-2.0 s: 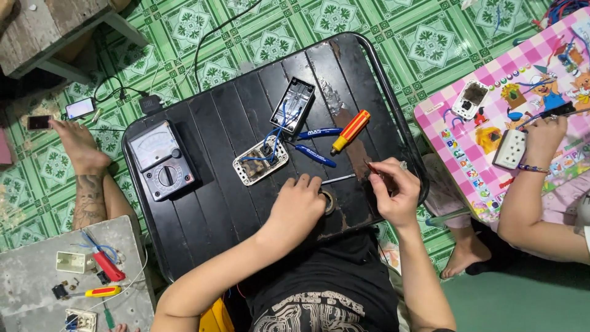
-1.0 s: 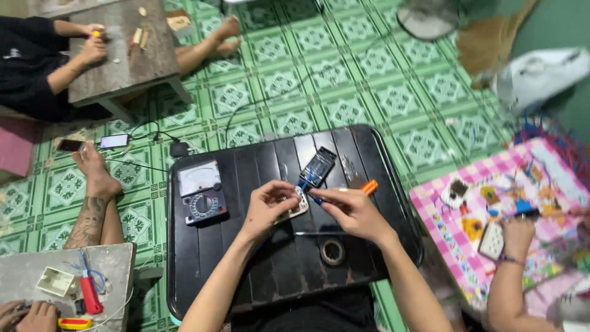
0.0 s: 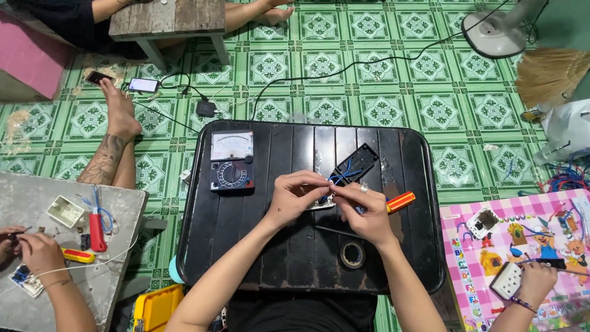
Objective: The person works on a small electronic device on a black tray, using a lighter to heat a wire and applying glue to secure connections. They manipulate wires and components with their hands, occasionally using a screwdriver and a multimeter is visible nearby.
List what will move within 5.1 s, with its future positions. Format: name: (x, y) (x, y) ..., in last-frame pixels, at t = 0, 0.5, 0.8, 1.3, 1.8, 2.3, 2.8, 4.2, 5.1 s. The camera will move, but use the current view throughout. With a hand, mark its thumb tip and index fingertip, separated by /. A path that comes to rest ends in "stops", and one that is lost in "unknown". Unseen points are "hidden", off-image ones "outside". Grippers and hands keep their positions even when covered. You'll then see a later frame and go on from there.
left hand: (329, 191)/(328, 183) (330, 189)/(327, 177) (328, 188)/(325, 176) (327, 190)/(327, 184) (326, 204)/(328, 190) (323, 206)/(337, 185) (326, 201)/(339, 185) stops
right hand: (336, 198)/(330, 186) (337, 197)/(332, 186) (338, 193)/(332, 187) (347, 197)/(338, 192) (347, 204)/(337, 203) (343, 205)/(333, 204) (339, 206)/(337, 202) (338, 197)/(341, 200) (339, 194)/(342, 199)

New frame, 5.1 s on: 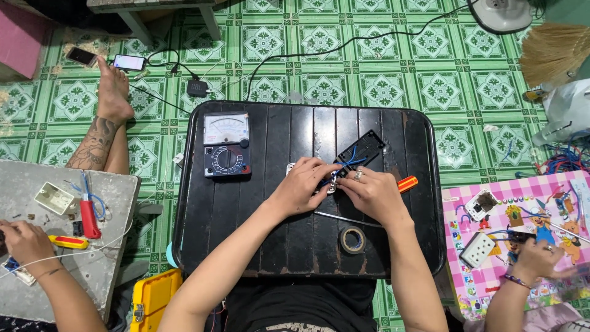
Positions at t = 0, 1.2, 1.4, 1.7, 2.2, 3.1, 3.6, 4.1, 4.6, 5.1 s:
right hand: (341, 180)/(344, 185) (339, 180)/(341, 185) (339, 180)/(342, 185) (338, 180)/(340, 185) (340, 182)/(343, 184) (338, 195)/(335, 188) (340, 199)/(335, 188) (349, 193)/(345, 182) (345, 185)/(346, 187) (341, 188)/(342, 188)

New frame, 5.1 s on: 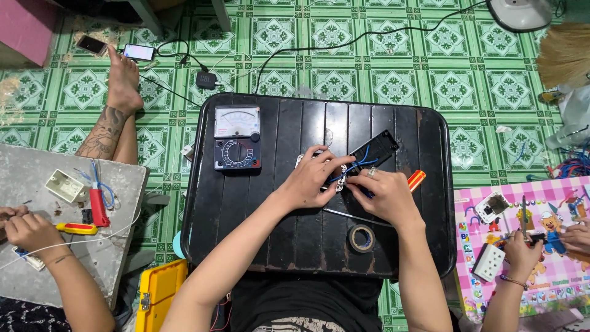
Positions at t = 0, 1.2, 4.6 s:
white socket with blue wires: (333, 177) (333, 177) (318, 159)
left hand: (333, 183)/(353, 155) (334, 182)/(353, 156) (327, 172)/(341, 146)

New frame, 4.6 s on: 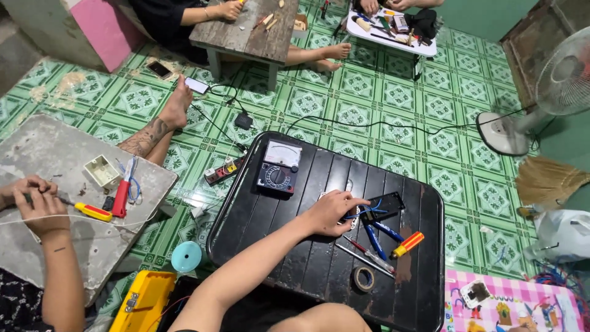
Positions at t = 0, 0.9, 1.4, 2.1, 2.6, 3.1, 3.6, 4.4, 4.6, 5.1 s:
short red wire: (360, 247) (356, 243) (375, 227) stops
white socket with blue wires: (345, 209) (346, 211) (351, 215) (354, 215) stops

